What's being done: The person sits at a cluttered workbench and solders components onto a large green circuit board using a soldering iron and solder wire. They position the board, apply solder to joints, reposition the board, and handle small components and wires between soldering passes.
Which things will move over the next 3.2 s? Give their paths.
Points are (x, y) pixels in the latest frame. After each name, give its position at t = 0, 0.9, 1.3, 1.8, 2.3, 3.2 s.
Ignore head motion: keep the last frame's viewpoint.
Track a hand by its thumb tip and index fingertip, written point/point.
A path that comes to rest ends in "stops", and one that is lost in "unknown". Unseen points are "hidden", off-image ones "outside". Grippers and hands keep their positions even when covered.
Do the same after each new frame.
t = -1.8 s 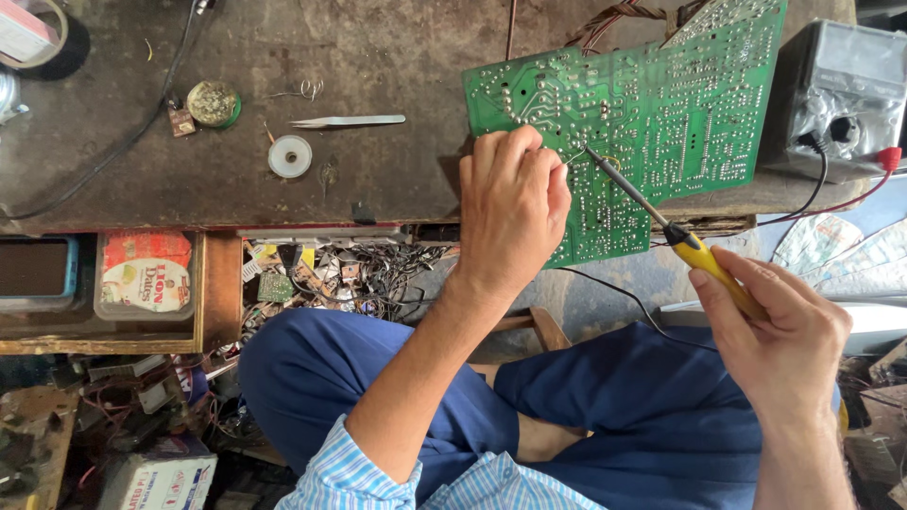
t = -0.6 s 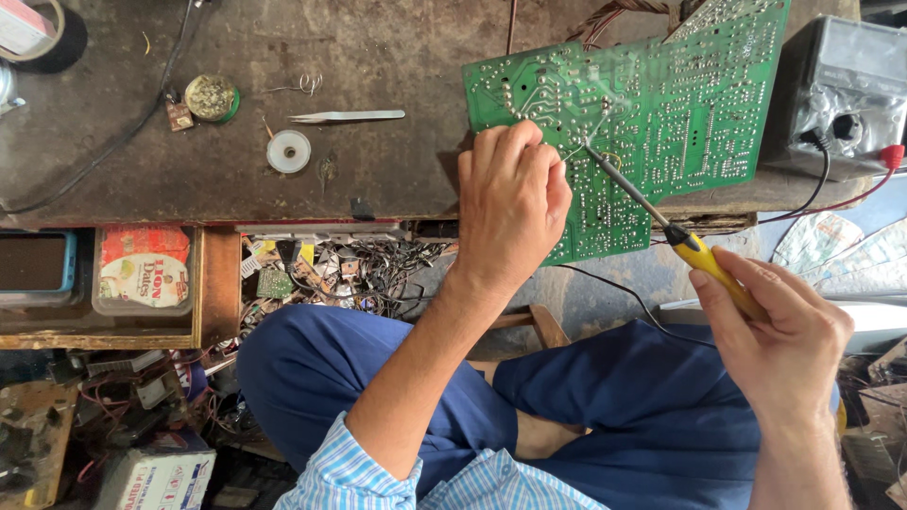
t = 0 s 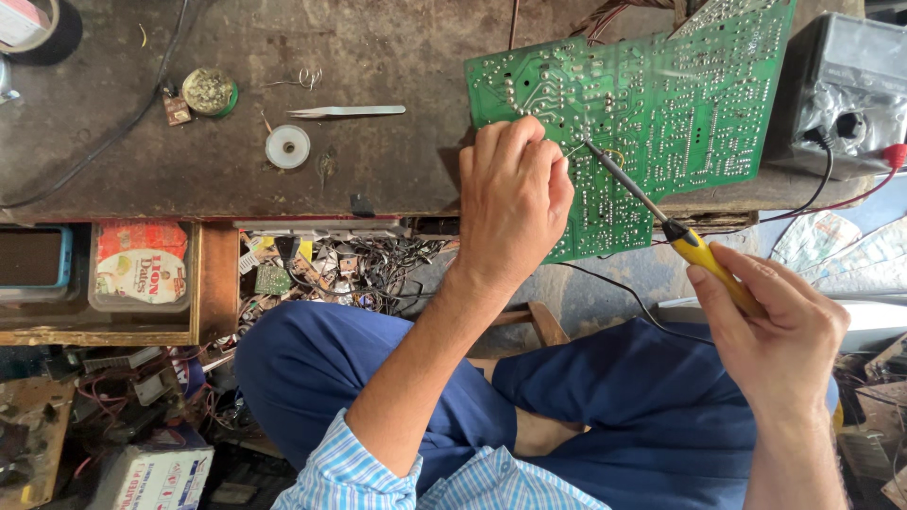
yellow-handled soldering iron: (685, 239) (700, 245) (703, 244) (740, 245) (716, 267) (702, 259)
large green circuit board: (633, 125) (646, 131) (647, 130) (651, 133) (656, 143) (648, 140)
short piece of solder wire: (574, 150) (588, 158) (590, 157) (589, 157) (598, 173) (591, 169)
left hand: (564, 163)/(557, 158) (577, 172)/(571, 167) (581, 171)/(573, 168) (575, 174)/(572, 169) (584, 189)/(576, 185) (581, 181)/(573, 178)
right hand: (702, 268)/(720, 252) (719, 273)/(736, 257) (721, 273)/(740, 257) (751, 272)/(779, 254) (732, 297)/(755, 276) (717, 284)/(740, 266)

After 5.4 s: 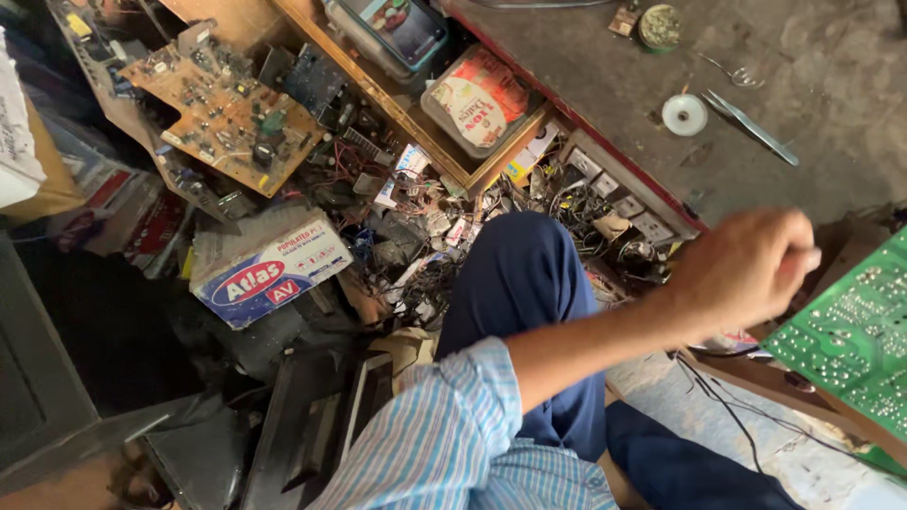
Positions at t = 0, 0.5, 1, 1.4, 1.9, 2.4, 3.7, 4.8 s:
large green circuit board: (857, 337) (845, 333) outside outside outside outside outside outside
left hand: (808, 257)/(788, 249) (776, 326)/(820, 289) (738, 349)/(801, 282) (700, 331)/(754, 283) (833, 366)/(853, 343) (900, 388)/outside (888, 361)/(890, 353) (864, 364)/(878, 353)

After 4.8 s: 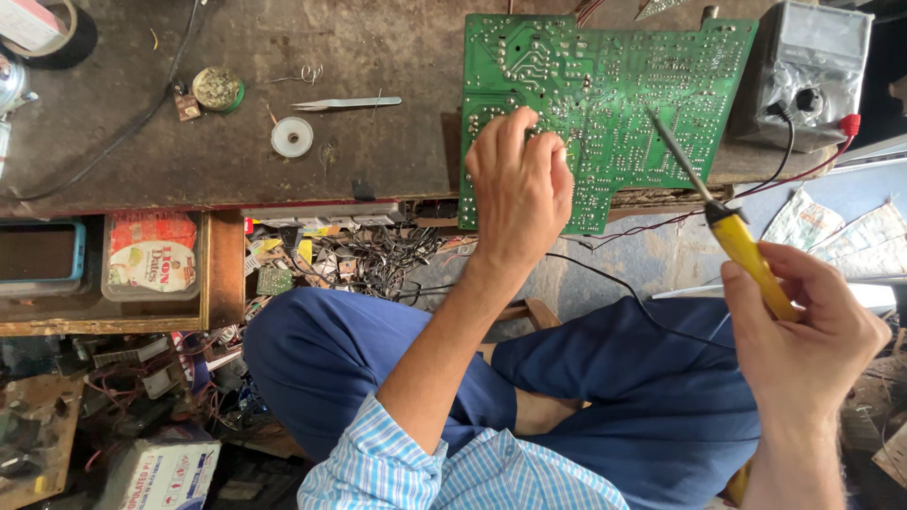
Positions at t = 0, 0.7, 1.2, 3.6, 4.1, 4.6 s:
yellow-handled soldering iron: (727, 227) (789, 263) hidden (819, 243) (850, 205) (857, 285)
left hand: (561, 157)/(555, 144) (587, 194)/(585, 188) (205, 351)/(151, 336) unknown
right hand: (738, 267)/(768, 249) (781, 301)/(810, 295) (772, 285)/(775, 292) (780, 272)/(806, 253) (808, 237)/(835, 217) (824, 308)/(844, 291)

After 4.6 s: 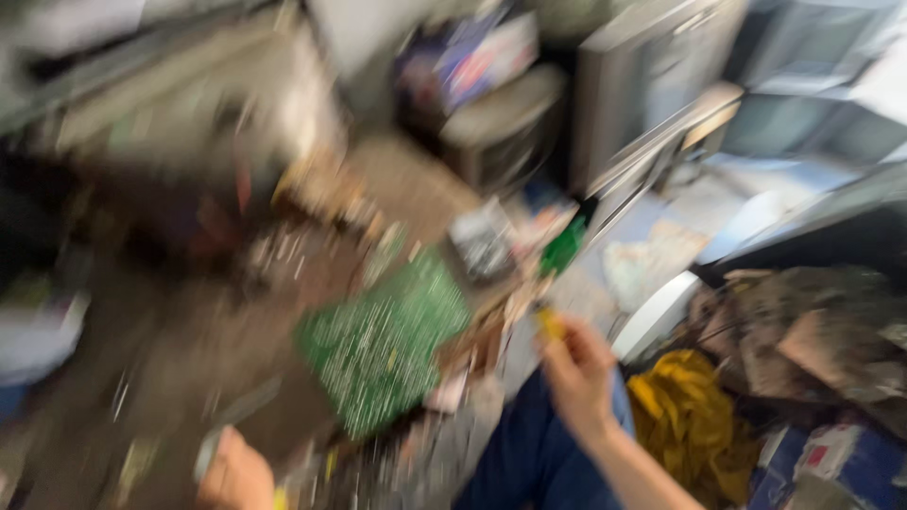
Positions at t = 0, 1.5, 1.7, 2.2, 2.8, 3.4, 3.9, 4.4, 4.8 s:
yellow-handled soldering iron: (547, 320) (553, 352) (591, 347) (586, 349) (581, 352) (563, 328) (599, 312) (584, 288) (592, 314)
small white spool: (210, 453) (169, 482) (102, 486) (128, 457) (128, 445) (366, 478) (498, 506) (472, 415) (395, 451)
left hand: (234, 430)/(241, 439) (185, 469)/(171, 471) (111, 477)/(109, 473) (137, 456)/(122, 455) (132, 435)/(122, 441) (378, 487)/(368, 468) (488, 508)/(479, 488) (489, 431)/(455, 398) (421, 467)/(391, 431)
right hand: (545, 340)/(546, 326) (547, 328)/(548, 356) (581, 330)/(585, 351) (576, 329)/(581, 343) (570, 328)/(573, 339) (554, 349)/(566, 345) (593, 332)/(599, 328) (601, 308)/(602, 287) (603, 313)/(580, 325)

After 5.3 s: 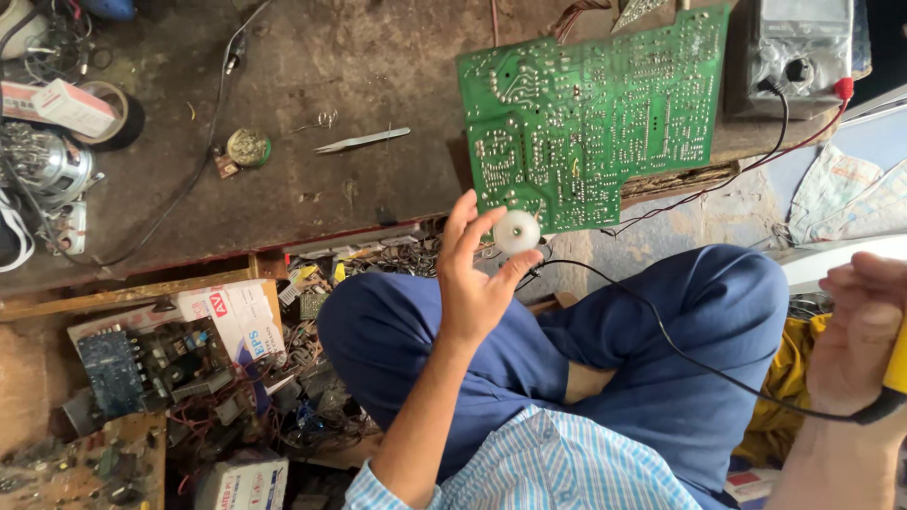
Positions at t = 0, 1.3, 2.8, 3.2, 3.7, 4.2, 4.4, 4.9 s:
yellow-handled soldering iron: (897, 366) (796, 251) (695, 221) (696, 218) (693, 217) (695, 215) stops
large green circuit board: (592, 120) (601, 105) (609, 101) (613, 101) (614, 99) (614, 97) (615, 97) hidden
small white spool: (516, 232) (608, 201) (587, 162) (587, 162) (589, 163) (591, 162) (590, 161) hidden
left hand: (540, 255)/(501, 212) (624, 234)/(611, 175) (615, 179)/(573, 136) stops
right hand: (877, 324)/(860, 281) (806, 287)/(818, 265) (707, 242)/(719, 222) (709, 243)/(721, 225) (707, 247)/(709, 225) (708, 242)/(718, 222) (712, 241)/(723, 223) (726, 235)/(728, 220)

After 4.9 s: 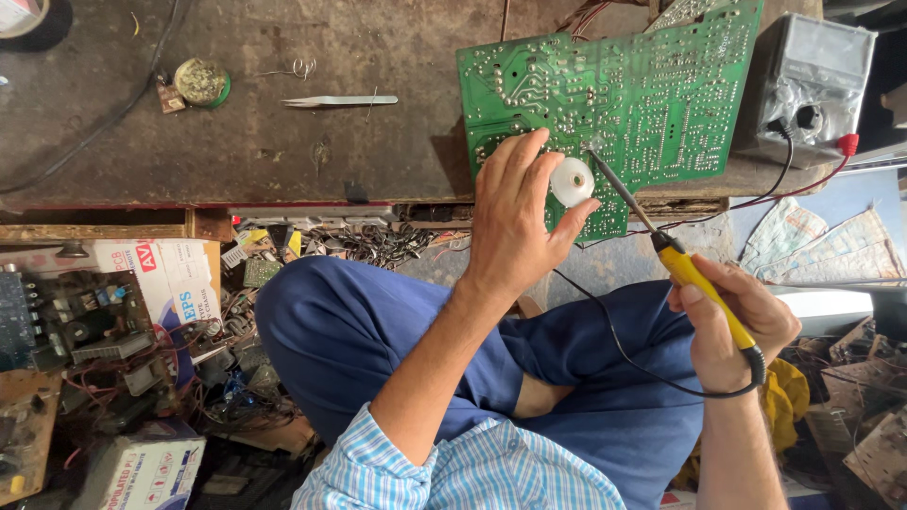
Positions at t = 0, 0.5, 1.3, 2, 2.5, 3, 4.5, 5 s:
yellow-handled soldering iron: (672, 254) (671, 254) (704, 301) (829, 326) (809, 290) hidden hidden hidden
small white spool: hidden hidden hidden (358, 150) (332, 38) stops
right hand: (692, 281)/(696, 266) (694, 281)/(697, 266) (726, 333)/(723, 311) (801, 356)/(787, 346) (750, 325)/(794, 309) (551, 227)/(558, 217) (655, 306)/(674, 278) (662, 309)/(657, 283)

